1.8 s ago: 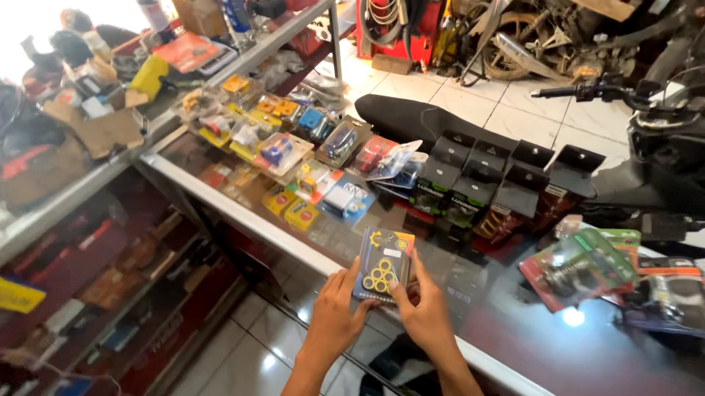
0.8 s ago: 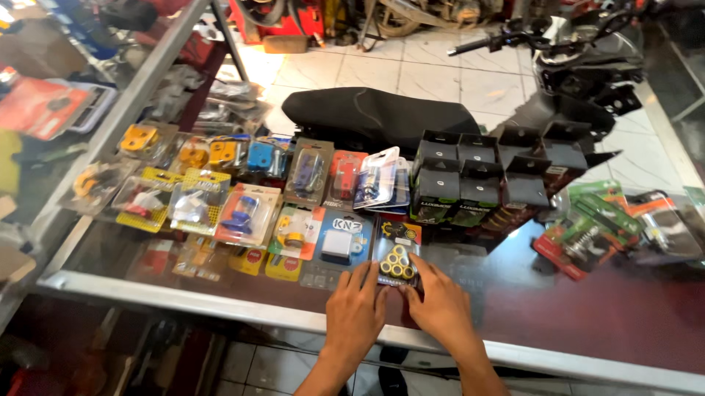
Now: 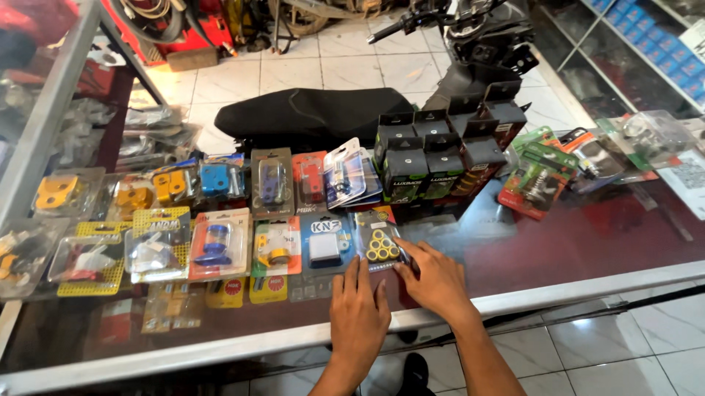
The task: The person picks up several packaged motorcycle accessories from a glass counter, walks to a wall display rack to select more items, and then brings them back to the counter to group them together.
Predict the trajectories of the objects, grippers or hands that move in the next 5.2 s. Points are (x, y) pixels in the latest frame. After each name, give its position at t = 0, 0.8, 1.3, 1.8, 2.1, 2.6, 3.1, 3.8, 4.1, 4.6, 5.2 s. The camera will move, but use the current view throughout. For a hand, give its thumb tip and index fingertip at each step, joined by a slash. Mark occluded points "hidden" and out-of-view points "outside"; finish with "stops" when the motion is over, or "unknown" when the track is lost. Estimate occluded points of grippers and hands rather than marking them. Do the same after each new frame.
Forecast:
left hand: (381, 285)/(364, 260) (386, 283)/(368, 259) (439, 291)/(431, 268) outside outside outside outside outside outside unknown
right hand: (396, 266)/(396, 238) (398, 263)/(402, 236) (462, 281)/(468, 252) outside outside outside outside outside outside unknown

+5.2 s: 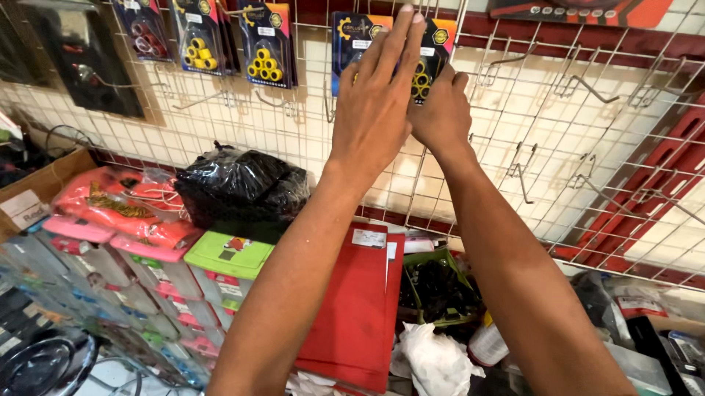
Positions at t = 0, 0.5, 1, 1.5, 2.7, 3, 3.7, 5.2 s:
blister pack of yellow rollers: (430, 62) (418, 58) (422, 67) (423, 64) (363, 260) (349, 386) hidden hidden
left hand: (389, 100)/(416, 22) (401, 103)/(414, 25) (405, 85)/(416, 25) (404, 75)/(404, 15) (351, 274)/(348, 250) (340, 389)/(331, 370) unknown
right hand: (405, 100)/(441, 72) (406, 81)/(437, 79) (428, 81)/(426, 63) (435, 72)/(430, 57) (365, 273)/(358, 243) (352, 366)/(337, 355) outside unknown

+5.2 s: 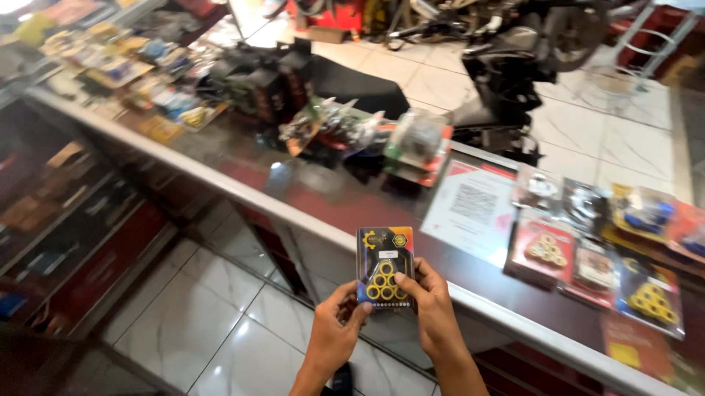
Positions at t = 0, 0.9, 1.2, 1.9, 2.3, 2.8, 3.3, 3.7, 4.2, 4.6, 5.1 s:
blister pack of yellow rollers: (386, 267) (198, 216) (186, 188) (196, 134) (195, 123) (203, 125) (204, 126) (204, 127) (204, 127) hidden hidden
left hand: (370, 305)/(367, 282) (177, 247)/(161, 200) (166, 215)/(158, 177) (171, 150)/(169, 122) (172, 129)/(175, 115) (180, 130)/(184, 117) (181, 130)/(184, 118) (175, 127)/(176, 107) (220, 180)/(229, 160) (284, 289)/(309, 274) outside
right hand: (399, 276)/(396, 271) (194, 223)/(227, 184) (184, 189)/(211, 156) (188, 153)/(216, 129) (187, 135)/(210, 119) (190, 136)/(221, 125) (192, 135)/(219, 127) (189, 139)/(214, 126) (233, 185)/(249, 175) (297, 316)/(320, 320) outside

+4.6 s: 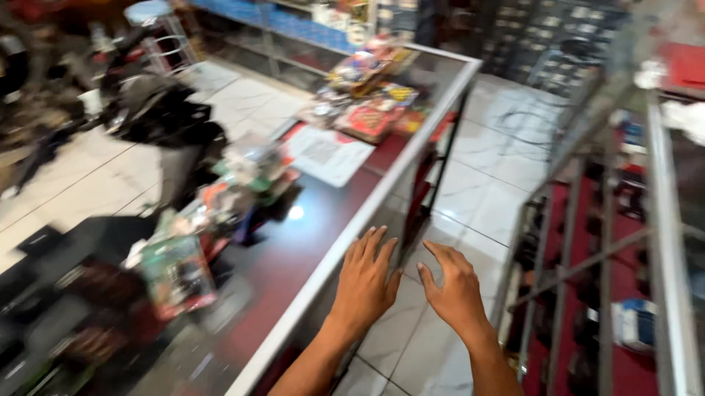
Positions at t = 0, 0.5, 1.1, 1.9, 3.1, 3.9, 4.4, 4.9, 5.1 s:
left hand: (397, 273)/(393, 238) (539, 229)/(546, 199) (576, 150)/(586, 125) (624, 71)/(639, 47) outside outside outside outside outside
right hand: (420, 264)/(426, 240) (548, 238)/(566, 216) (591, 157)/(611, 140) (633, 72)/(653, 56) outside outside outside outside outside

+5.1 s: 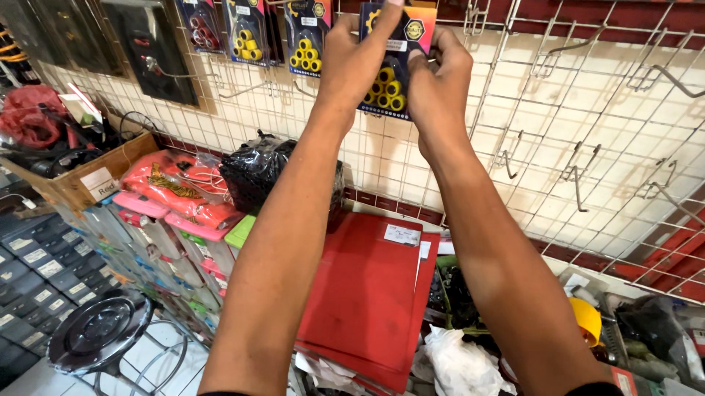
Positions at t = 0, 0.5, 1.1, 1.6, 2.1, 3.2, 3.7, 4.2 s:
blister pack of yellow rollers: (394, 61) (395, 58) (396, 105) (448, 230) (532, 295) outside outside hidden
left hand: (396, 5)/(384, 32) (397, 11)/(395, 38) (401, 104)/(395, 95) (445, 238)/(445, 219) (523, 306)/(522, 284) outside outside unknown
right hand: (413, 53)/(407, 34) (417, 45)/(411, 26) (420, 93)/(415, 77) (462, 232)/(459, 214) (522, 324)/(531, 288) outside outside outside

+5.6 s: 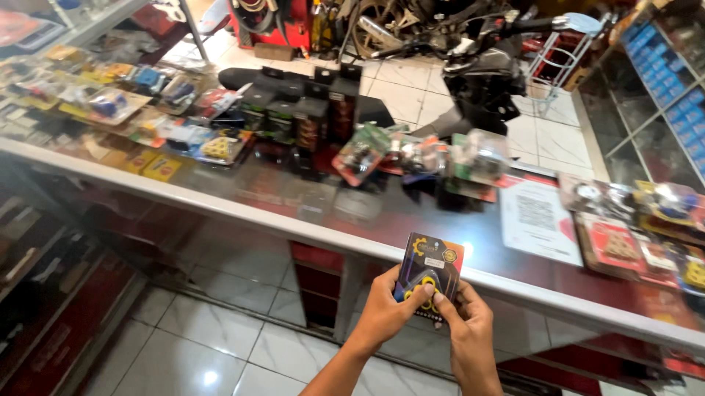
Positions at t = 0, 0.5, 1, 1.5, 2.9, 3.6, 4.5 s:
blister pack of yellow rollers: (430, 275) (317, 238) (284, 193) (271, 167) (237, 137) stops
left hand: (431, 286)/(431, 276) (307, 250)/(312, 248) (276, 200)/(277, 202) (259, 171)/(261, 176) (218, 140)/(216, 135) stops
right hand: (437, 294)/(435, 280) (327, 257)/(328, 247) (295, 209)/(295, 200) (281, 181)/(283, 174) (242, 148)/(250, 143) (235, 155)/(255, 137) (238, 160)/(261, 143)

